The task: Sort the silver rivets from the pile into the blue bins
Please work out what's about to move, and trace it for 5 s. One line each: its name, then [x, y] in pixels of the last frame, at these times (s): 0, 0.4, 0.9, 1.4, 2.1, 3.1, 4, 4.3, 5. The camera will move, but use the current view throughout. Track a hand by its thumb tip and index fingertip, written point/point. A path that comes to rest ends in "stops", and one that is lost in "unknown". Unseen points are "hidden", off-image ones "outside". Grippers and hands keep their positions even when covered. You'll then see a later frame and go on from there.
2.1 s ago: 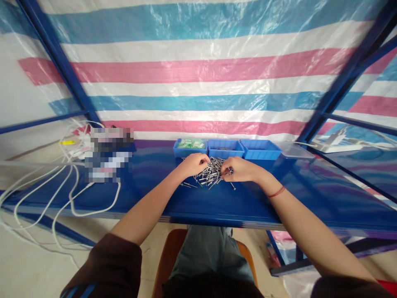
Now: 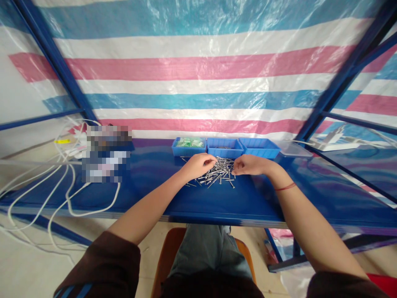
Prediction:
silver rivet: [233, 171] [232, 161] [218, 154] [216, 151] hidden hidden hidden hidden hidden
silver rivet: hidden hidden hidden hidden hidden [219, 157] [219, 148] hidden hidden
left hand: [215, 163]/[217, 163] [215, 163]/[217, 163] [217, 158]/[216, 155] [213, 152]/[214, 150] [210, 154]/[210, 146] [219, 159]/[218, 156] [215, 153]/[218, 153] [216, 158]/[218, 155] [220, 162]/[221, 160]
right hand: [233, 175]/[238, 175] [233, 166]/[233, 165] [218, 152]/[217, 153] [218, 152]/[216, 151] [228, 146]/[227, 142] [218, 158]/[219, 160] [222, 146]/[223, 154] [227, 144]/[228, 145] [223, 155]/[226, 159]

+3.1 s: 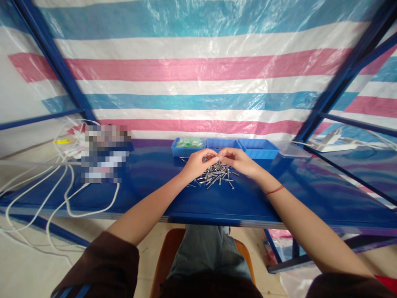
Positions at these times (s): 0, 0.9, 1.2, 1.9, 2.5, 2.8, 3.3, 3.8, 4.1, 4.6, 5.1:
silver rivet: [218, 157] [218, 149] hidden hidden hidden hidden hidden hidden hidden hidden hidden
silver rivet: hidden hidden hidden [222, 157] [216, 155] [217, 154] [230, 143] hidden hidden hidden hidden
silver rivet: hidden hidden hidden hidden hidden hidden hidden [231, 165] [233, 160] [220, 159] [218, 155]
right hand: [217, 159]/[219, 160] [221, 147]/[223, 154] [227, 145]/[228, 145] [223, 156]/[225, 159] [216, 156]/[216, 157] [219, 155]/[217, 155] [230, 142]/[230, 144] [232, 167]/[235, 170] [234, 162]/[236, 165] [221, 162]/[222, 163] [218, 160]/[221, 158]

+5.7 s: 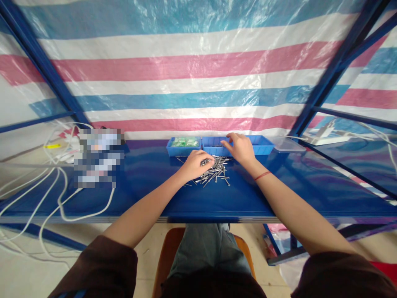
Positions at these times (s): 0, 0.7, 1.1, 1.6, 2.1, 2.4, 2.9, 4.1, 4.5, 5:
pile of silver rivets: [213, 171] [213, 171] [213, 171] [213, 171] [213, 171] [213, 171] [213, 171] [213, 171] [208, 168] [203, 166]
silver rivet: hidden [217, 154] [213, 152] [213, 148] [211, 151] [222, 136] hidden hidden hidden hidden
left hand: [214, 162]/[215, 163] [223, 172]/[221, 175] [211, 152]/[212, 154] [210, 150]/[211, 149] [210, 152]/[212, 155] [212, 158]/[215, 159] [216, 174]/[213, 178] [211, 153]/[210, 152] [226, 178]/[229, 173] [225, 179]/[227, 181]
right hand: [224, 140]/[226, 138] [218, 152]/[218, 155] [213, 152]/[217, 162] [213, 149]/[215, 158] [212, 155]/[212, 154] [221, 140]/[219, 138] [219, 147]/[215, 140] [213, 151]/[211, 153] [226, 139]/[227, 136] [217, 148]/[216, 146]

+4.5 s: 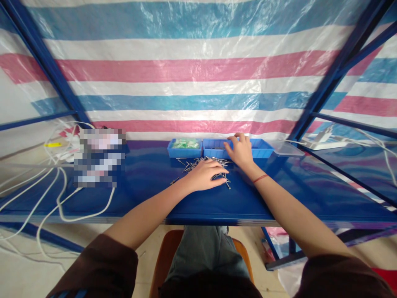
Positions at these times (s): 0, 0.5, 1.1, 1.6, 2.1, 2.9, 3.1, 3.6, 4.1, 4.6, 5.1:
silver rivet: hidden hidden hidden [223, 170] [220, 160] [215, 154] [215, 152] [216, 151] [214, 152] [225, 144] hidden
left hand: [226, 180]/[229, 175] [225, 181]/[227, 184] [217, 169]/[221, 169] [220, 190]/[220, 168] [220, 163]/[219, 162] [211, 153]/[212, 153] [211, 152]/[212, 153] [213, 152]/[214, 150] [213, 152]/[214, 153] [210, 165]/[215, 166] [214, 171]/[214, 175]
right hand: [226, 142]/[227, 139] [217, 150]/[216, 148] [224, 158]/[222, 162] [225, 174]/[226, 172] [221, 162]/[222, 165] [220, 159]/[220, 155] [218, 159]/[218, 155] [216, 155]/[216, 154] [215, 154]/[218, 153] [227, 147]/[223, 144] [224, 170]/[218, 172]

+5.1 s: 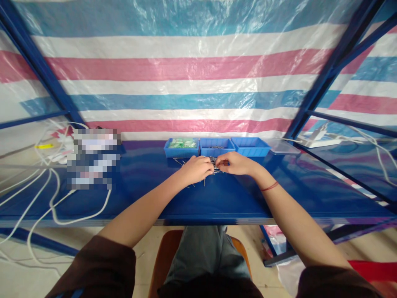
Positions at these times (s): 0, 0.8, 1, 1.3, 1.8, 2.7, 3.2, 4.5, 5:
silver rivet: [215, 166] [214, 158] [213, 153] [213, 153] [213, 148] hidden hidden hidden hidden
silver rivet: hidden hidden hidden hidden hidden hidden [214, 171] [214, 153] [219, 139]
left hand: [211, 170]/[211, 174] [211, 159]/[212, 160] [212, 156]/[212, 156] [213, 157]/[213, 156] [211, 153]/[211, 149] [213, 162]/[211, 163] [207, 160]/[209, 163] [211, 153]/[212, 152] [215, 163]/[215, 158]
right hand: [222, 169]/[216, 171] [215, 164]/[214, 162] [213, 156]/[214, 157] [214, 154]/[214, 155] [218, 150]/[216, 152] [217, 157]/[215, 163] [217, 174]/[220, 177] [213, 155]/[217, 155] [218, 141]/[221, 145]

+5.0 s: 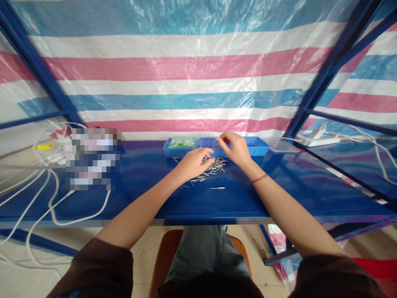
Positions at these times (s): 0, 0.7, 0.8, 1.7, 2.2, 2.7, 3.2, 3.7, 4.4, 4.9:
silver rivet: [218, 189] [223, 170] [222, 169] [216, 155] [217, 143] hidden hidden hidden hidden hidden
silver rivet: hidden hidden hidden hidden hidden hidden hidden [215, 168] [214, 158] [212, 152]
left hand: [214, 162]/[214, 157] [204, 159]/[205, 160] [204, 161]/[205, 158] [213, 156]/[214, 154] [212, 154]/[214, 147] [213, 171]/[212, 175] [210, 164]/[210, 168] [209, 171]/[210, 172] [213, 161]/[213, 161] [210, 154]/[212, 155]
right hand: [217, 141]/[220, 145] [223, 173]/[229, 173] [223, 173]/[227, 173] [215, 158]/[216, 160] [217, 142]/[221, 148] [219, 145]/[219, 146] [222, 171]/[218, 173] [220, 173]/[219, 175] [216, 160]/[215, 163] [212, 154]/[216, 158]

